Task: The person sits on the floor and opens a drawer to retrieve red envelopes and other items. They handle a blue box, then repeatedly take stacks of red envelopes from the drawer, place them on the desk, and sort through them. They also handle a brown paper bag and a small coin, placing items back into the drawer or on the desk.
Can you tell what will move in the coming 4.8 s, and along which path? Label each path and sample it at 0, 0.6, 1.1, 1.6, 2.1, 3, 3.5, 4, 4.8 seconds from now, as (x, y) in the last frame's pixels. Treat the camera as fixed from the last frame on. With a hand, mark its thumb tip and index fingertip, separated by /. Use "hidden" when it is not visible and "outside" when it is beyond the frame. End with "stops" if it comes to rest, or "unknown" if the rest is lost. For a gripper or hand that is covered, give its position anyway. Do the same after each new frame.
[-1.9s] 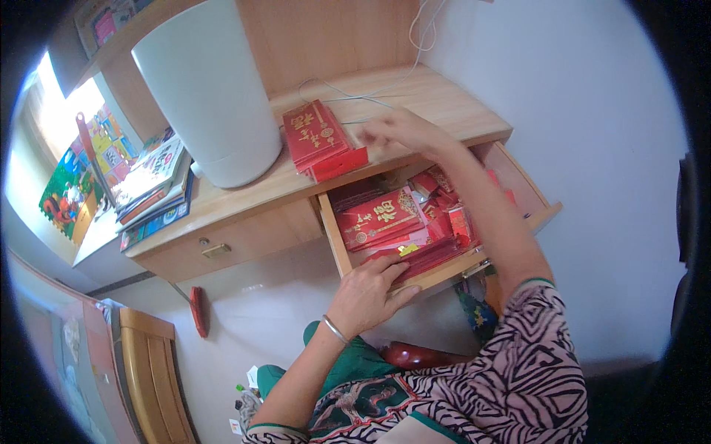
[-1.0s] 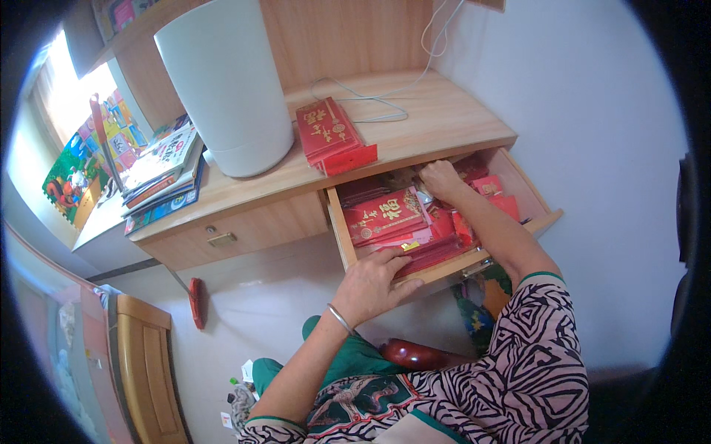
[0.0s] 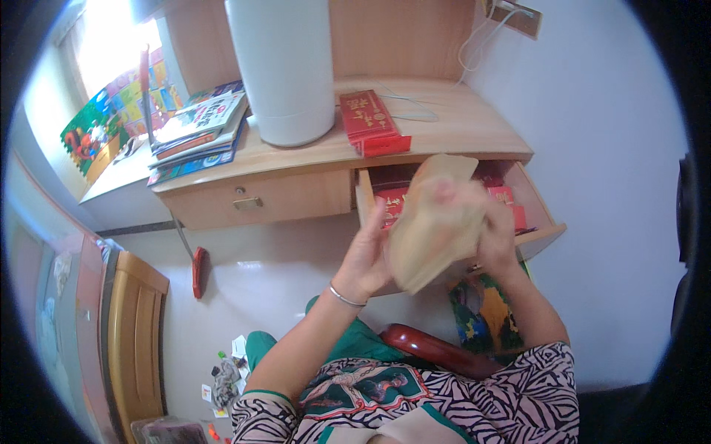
brown paper bag: (435, 224) (356, 222) (372, 219) (391, 295) (310, 334) (288, 335) (290, 335) (275, 319) (482, 108)
left hand: (384, 203)/(423, 208) (312, 223)/(322, 207) (336, 234)/(328, 211) (370, 321)/(350, 237) (311, 320)/(312, 298) (312, 332)/(303, 301) (312, 330)/(309, 304) (316, 338)/(305, 309) (287, 312)/(283, 284)
right hand: (462, 213)/(448, 201) (421, 255)/(416, 227) (386, 277)/(386, 246) (379, 306)/(385, 268) (340, 325)/(341, 285) (316, 365)/(316, 363) (319, 372)/(307, 364) (322, 333)/(309, 299) (481, 99)/(482, 105)

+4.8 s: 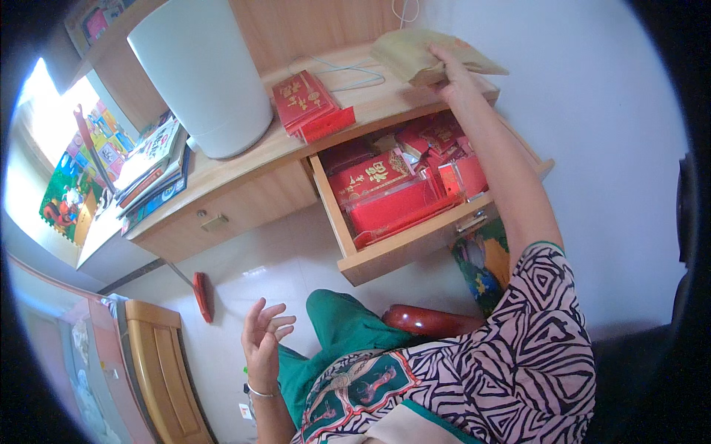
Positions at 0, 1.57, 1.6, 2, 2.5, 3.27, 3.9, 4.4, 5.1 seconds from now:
brown paper bag: (428, 55) (424, 75) stops
stack of bright red envelope packs: (398, 211) (399, 219) (399, 219) (389, 227) (439, 87) (361, 90) stops
left hand: (271, 327)/(262, 298) (294, 328)/(286, 304) (295, 328)/(287, 304) (300, 330)/(291, 305) (289, 328)/(282, 307) (294, 323)/(290, 305) (292, 324)/(287, 307) (302, 322)/(296, 307) (311, 323)/(306, 308)
right hand: (425, 46)/(429, 53) (395, 224)/(378, 186) (395, 226)/(378, 187) (412, 236)/(398, 215) (446, 84)/(443, 69) (355, 78)/(354, 79) (389, 133)/(378, 135) (402, 205)/(398, 200) (387, 193)/(373, 148)

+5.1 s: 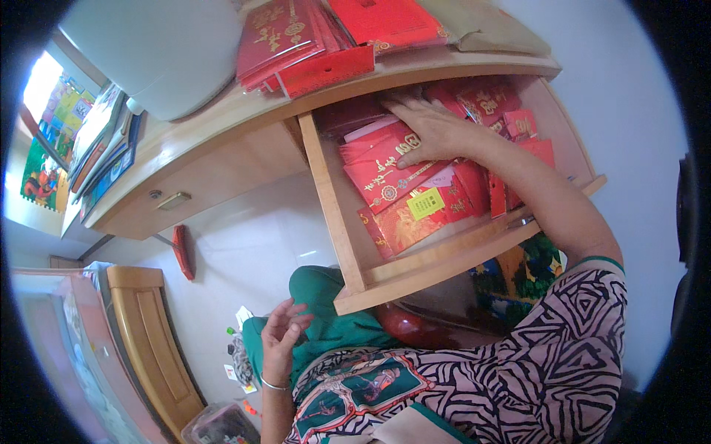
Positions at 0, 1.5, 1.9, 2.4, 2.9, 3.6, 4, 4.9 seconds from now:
stack of gold-lettered red and pink envelopes: (389, 163) (407, 131) (410, 113) (391, 123) (396, 103) (402, 111) (381, 140) (368, 5)
left hand: (298, 325)/(291, 300) (291, 321)/(280, 287) (390, 167)/(376, 129) (370, 130)/(372, 115) (358, 131)/(367, 119) (363, 130)/(374, 121) (386, 145)/(377, 125) (368, 140)/(362, 113)
right hand: (403, 164)/(389, 102) (439, 138)/(426, 118) (448, 105)/(426, 90) (425, 89)/(397, 73) (452, 58)/(426, 48) (439, 69)/(412, 57) (391, 124)/(386, 75) (373, 0)/outside

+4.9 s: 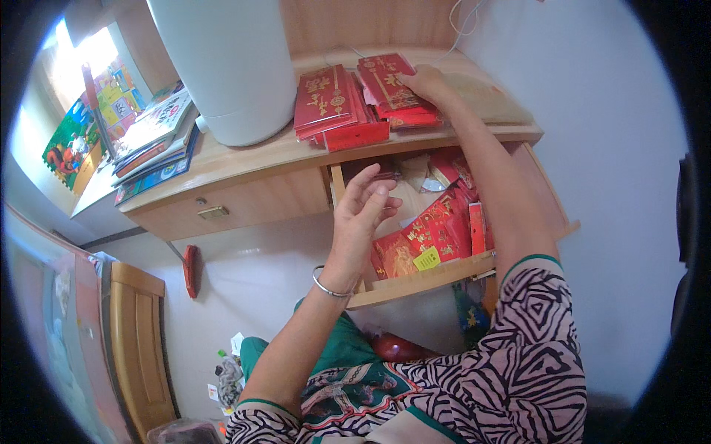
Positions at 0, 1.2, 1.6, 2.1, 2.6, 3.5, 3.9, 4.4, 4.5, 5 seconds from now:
stack of plain-backed red envelope packs: (479, 228) (488, 228) (497, 229) (520, 159) (419, 198) (407, 197) (407, 194) (375, 181) (380, 182) (400, 50)
left hand: (379, 187)/(377, 169) (358, 181)/(359, 163) (365, 182)/(364, 165) (380, 184)/(379, 167) (421, 214)/(406, 174) (414, 204)/(388, 162) (409, 199)/(399, 174) (358, 156)/(354, 143) (357, 153)/(356, 143) (400, 215)/(385, 178)
right hand: (395, 78)/(412, 77) (485, 241)/(464, 199) (517, 237)/(506, 213) (526, 161)/(521, 133) (425, 223)/(413, 201) (419, 201)/(441, 130) (422, 200)/(435, 133) (411, 216)/(403, 176) (413, 215)/(405, 178) (416, 53)/(413, 49)

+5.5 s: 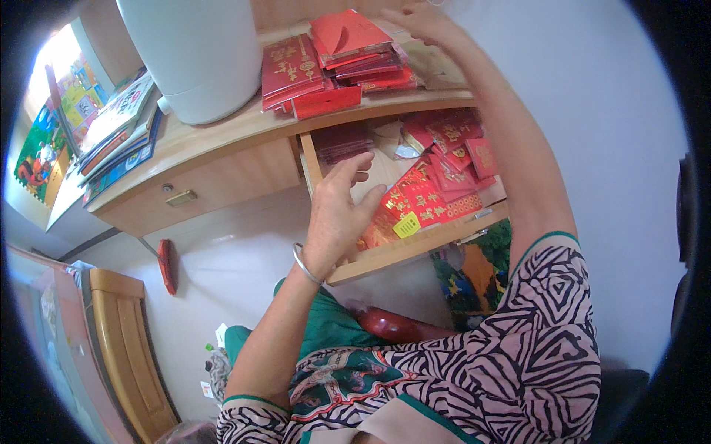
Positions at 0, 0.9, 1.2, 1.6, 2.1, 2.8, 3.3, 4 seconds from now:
small red envelope with gold character: (481, 158) (493, 161) (485, 148) (462, 190) stops
dark red envelope pack with gold lettering: (453, 130) (453, 130) (453, 130) (453, 130) (449, 131) (444, 150) (345, 136) (344, 134)
pinkish-red envelope pack with gold edge: (418, 132) (418, 132) (418, 132) (418, 132) (418, 132) (418, 132) (418, 132) (431, 119)
left hand: (379, 189)/(370, 156) (381, 191)/(373, 164) (380, 192)/(374, 166) (377, 193)/(372, 168) (377, 193)/(373, 168) (381, 189)/(371, 157) (353, 169)/(354, 168) (350, 167)/(351, 167)
right hand: (376, 19)/(393, 26) (488, 157)/(484, 138) (480, 147)/(474, 133) (459, 127)/(466, 102) (444, 132)/(465, 123) (453, 142)/(449, 134) (434, 144)/(440, 133) (437, 132)/(435, 123)

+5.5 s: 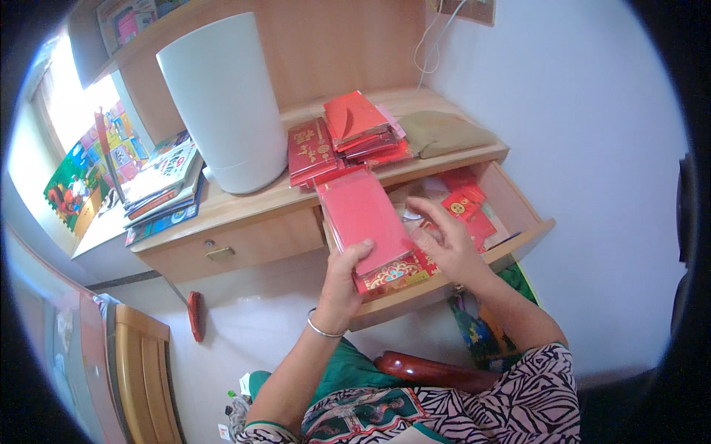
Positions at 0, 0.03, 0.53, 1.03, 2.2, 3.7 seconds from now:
dark red envelope pack with gold lettering: (372, 244) (372, 244) (356, 218) (299, 138) (309, 134) (309, 134)
pinkish-red envelope pack with gold edge: (362, 219) (362, 219) (342, 191) (300, 127) (306, 127) (306, 127)
left hand: (366, 240)/(374, 226) (369, 242)/(375, 227) (347, 218)/(323, 194) (331, 233)/(317, 206) (367, 282)/(368, 262) (373, 279)/(371, 263)
right hand: (411, 239)/(406, 210) (408, 238)/(402, 212) (373, 201)/(370, 179) (294, 127)/(306, 119) (435, 188)/(443, 165) (453, 209)/(458, 197)

